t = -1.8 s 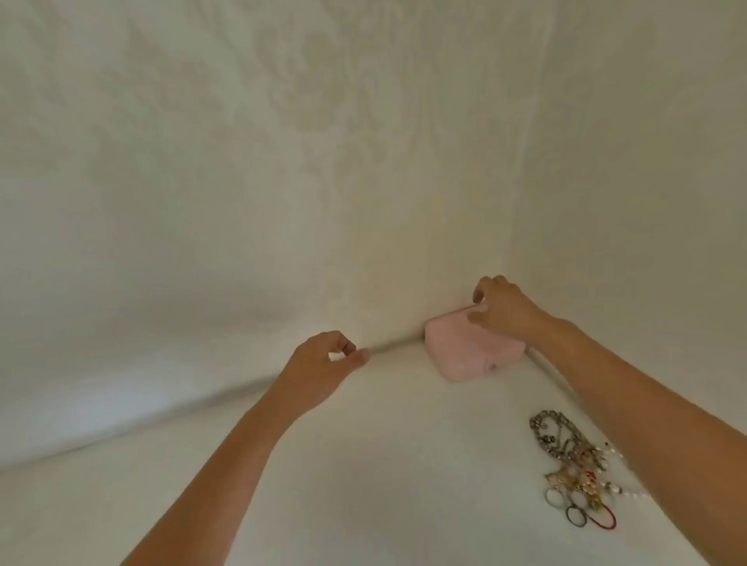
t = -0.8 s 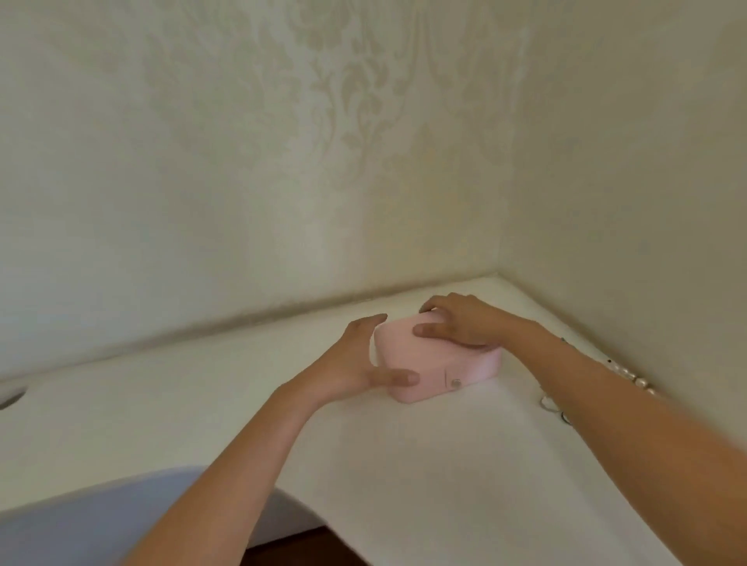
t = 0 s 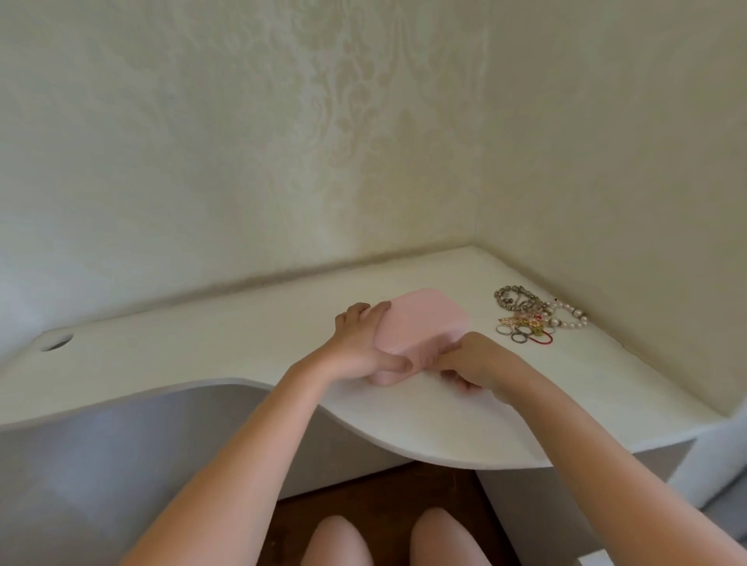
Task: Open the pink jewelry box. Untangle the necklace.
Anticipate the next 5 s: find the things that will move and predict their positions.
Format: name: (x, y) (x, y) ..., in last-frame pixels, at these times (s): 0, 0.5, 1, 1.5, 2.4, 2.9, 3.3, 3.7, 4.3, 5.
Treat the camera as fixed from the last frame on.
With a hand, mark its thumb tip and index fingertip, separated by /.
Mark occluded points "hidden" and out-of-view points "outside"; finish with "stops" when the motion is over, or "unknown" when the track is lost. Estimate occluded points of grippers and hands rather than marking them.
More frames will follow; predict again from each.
pink jewelry box: (418, 333) (415, 336) (404, 333) (396, 318) (402, 320) (374, 336) (312, 321) (325, 304) stops
tangled bunch of necklaces: hidden hidden hidden (382, 294) (389, 301) (415, 251) (409, 268) (413, 269) (430, 266) (418, 289)
left hand: (412, 363)/(388, 298) (410, 364)/(387, 299) (398, 306)/(387, 306) (348, 267)/(355, 270) (357, 269)/(361, 279) (316, 277)/(326, 288) (276, 271)/(267, 282) (331, 234)/(334, 226) (433, 252)/(436, 256) (415, 259)/(421, 285)
right hand: (430, 363)/(441, 374) (427, 362)/(433, 376) (444, 279)/(418, 291) (406, 269)/(400, 272) (393, 295)/(405, 299) (422, 233)/(416, 243) (412, 248)/(408, 260) (413, 248)/(408, 263) (437, 253)/(431, 261) (416, 295)/(411, 268)

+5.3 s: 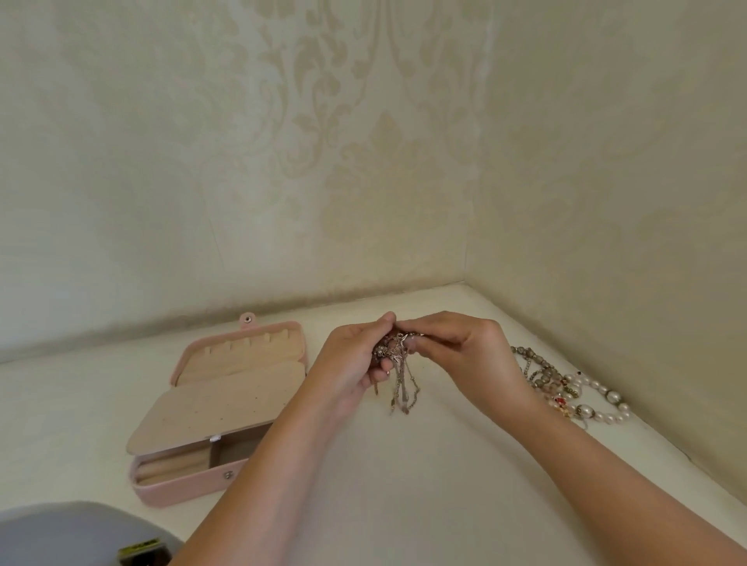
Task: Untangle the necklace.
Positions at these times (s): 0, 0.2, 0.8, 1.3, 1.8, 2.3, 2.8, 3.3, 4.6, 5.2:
tangled bunch of necklaces: (394, 352) (401, 357) (400, 376) (389, 367) (393, 387) (400, 361) (423, 330) (449, 354) (259, 358) (308, 391)
left hand: (398, 315)/(408, 336) (405, 328)/(412, 333) (384, 338)/(388, 325) (381, 335)/(375, 309) (412, 351)/(431, 316) (411, 335)/(398, 355) (398, 314)/(417, 332) (390, 335)/(383, 361) (110, 183)/(103, 209) (281, 193)/(310, 203)
right hand: (407, 341)/(395, 320) (426, 319)/(420, 315) (449, 388)/(452, 399) (459, 410)/(427, 409) (419, 370)/(409, 365) (451, 325)/(432, 325) (484, 294)/(469, 291) (529, 294)/(509, 289) (494, 306)/(483, 302) (450, 296)/(432, 276)

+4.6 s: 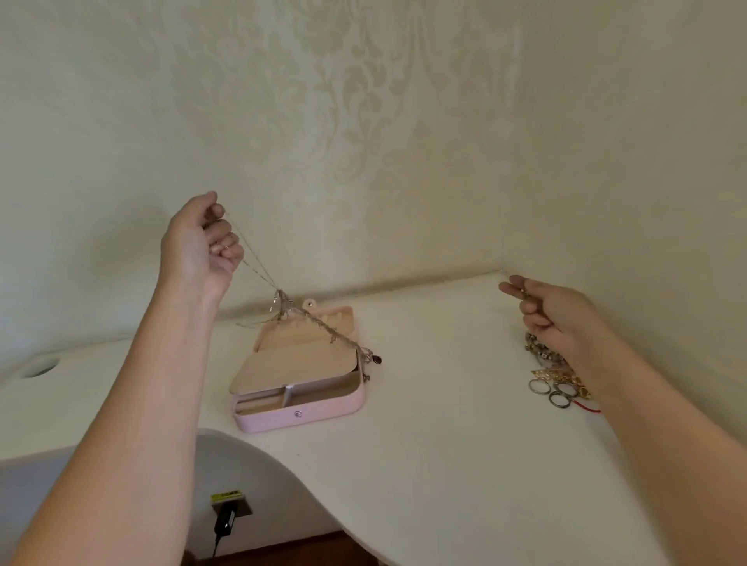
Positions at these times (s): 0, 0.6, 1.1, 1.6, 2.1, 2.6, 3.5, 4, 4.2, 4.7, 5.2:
tangled bunch of necklaces: (321, 326) (358, 347) (369, 364) (369, 380) (405, 390) (446, 357) (476, 367) (455, 368) (461, 370) (492, 342) (480, 353)
gold necklace with small beads: hidden (509, 347) (482, 295) (457, 348) (469, 345) stops
left hand: (220, 198)/(218, 217) (336, 198)/(357, 204) (368, 237)/(388, 246) (384, 257)/(407, 270) (363, 240)/(383, 255) (337, 238)/(336, 254) (275, 248)/(297, 248) (336, 288)/(366, 274) (357, 309)/(387, 298) (299, 340)/(320, 335) (357, 320)/(382, 310)
right hand: (522, 287)/(510, 284) (473, 275)/(457, 259) (439, 211)/(441, 225) (432, 345)/(430, 341) (409, 354)/(400, 354) (456, 292)/(446, 304) (449, 344)/(446, 344) (451, 305)/(451, 311) (466, 285)/(468, 291) (559, 235)/(552, 239) (487, 259)/(480, 267)

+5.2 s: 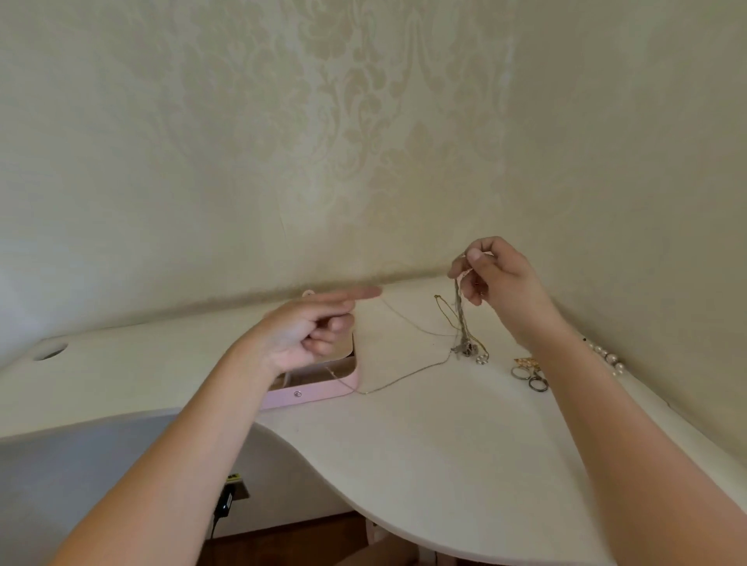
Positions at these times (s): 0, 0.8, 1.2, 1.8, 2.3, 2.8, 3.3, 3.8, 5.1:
tangled bunch of necklaces: (466, 340) (431, 289) (516, 259) (559, 266) (478, 371) stops
silver necklace with rectangular pendant: hidden hidden (424, 382) (390, 427) (374, 371) (392, 282) (373, 242) (367, 250) (397, 248)
left hand: (353, 307)/(376, 299) (438, 396)/(408, 343) (404, 444)/(360, 359) (337, 477)/(347, 378) (362, 255)/(398, 230) (348, 182)/(396, 176) (326, 150)/(362, 149) (323, 160)/(355, 157) (360, 184)/(400, 171)
right hand: (474, 253)/(467, 260) (470, 110)/(470, 124) (531, 112)/(534, 118) (542, 120)/(553, 129) (495, 315)/(498, 321) (384, 321)/(389, 335) (414, 294)/(424, 316) (424, 300)/(419, 300) (451, 278)/(440, 283)

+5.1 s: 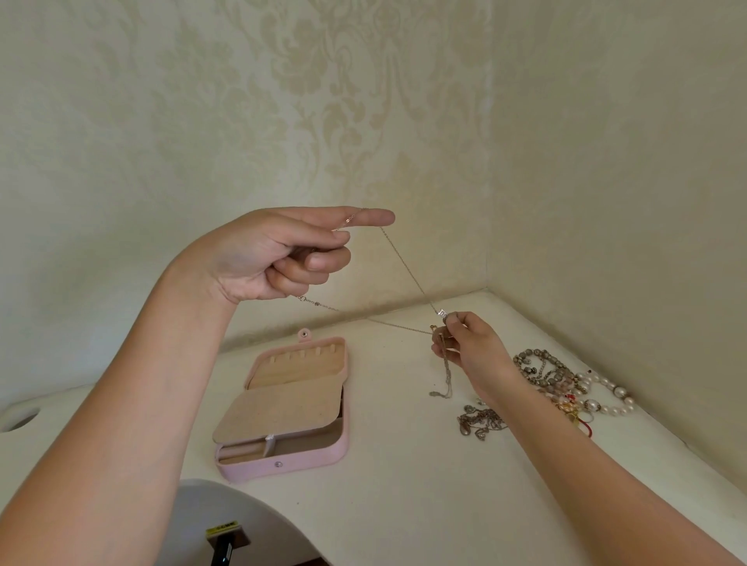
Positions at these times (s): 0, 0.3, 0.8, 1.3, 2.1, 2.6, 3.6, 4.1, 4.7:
silver necklace with rectangular pendant: (391, 298) (392, 297) (384, 293) (370, 290) (344, 265) (236, 282) (349, 294) (423, 409) (403, 384)
thin necklace with ring pendant: hidden hidden hidden hidden (479, 318) (497, 344) (472, 325) (462, 324) (440, 351)
left hand: (350, 247)/(391, 227) (354, 247)/(393, 225) (331, 235)/(373, 218) (312, 229)/(346, 219) (280, 194)/(311, 181) (283, 213)/(305, 204) (365, 224)/(388, 219) (392, 292)/(408, 294) (397, 309)/(403, 303)
right hand: (448, 317)/(438, 323) (449, 316)/(440, 322) (441, 319)/(438, 327) (460, 326)/(455, 330) (504, 300)/(496, 313) (491, 290)/(483, 293) (481, 283)/(474, 283) (478, 287)/(474, 284) (446, 326)/(434, 320)

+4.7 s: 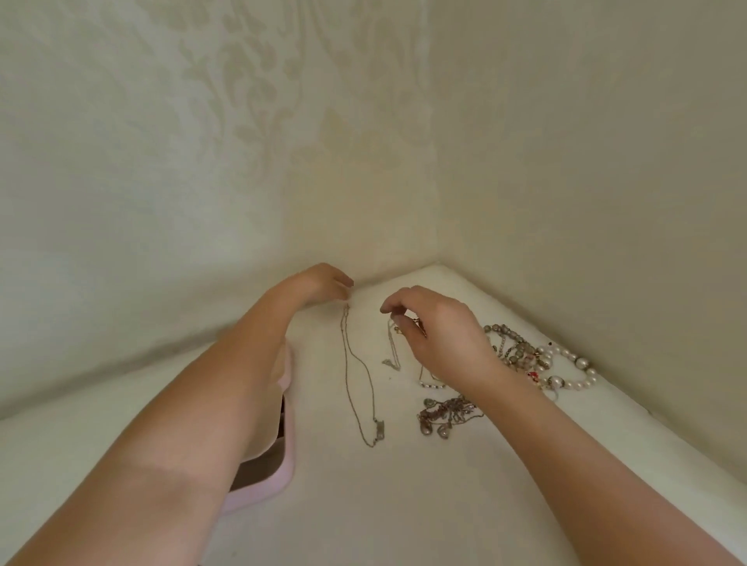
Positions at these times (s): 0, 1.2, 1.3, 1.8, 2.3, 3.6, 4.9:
tangled bunch of necklaces: (447, 414) (447, 414) (447, 414) (447, 414) (461, 455) (453, 476) outside
thin necklace with ring pendant: (392, 344) (315, 402) (316, 406) (312, 449) stops
left hand: (345, 295)/(351, 287) (304, 324)/(301, 330) (314, 336)/(311, 339) (334, 347)/(327, 335) (438, 411)/(424, 406) (418, 431)/(402, 456) (347, 428)/(384, 443)
right hand: (397, 314)/(383, 308) (338, 452)/(362, 478) (330, 467)/(363, 494) (379, 448)/(397, 446) (430, 414)/(426, 411) (506, 227)/(513, 219) (581, 423)/(571, 431)

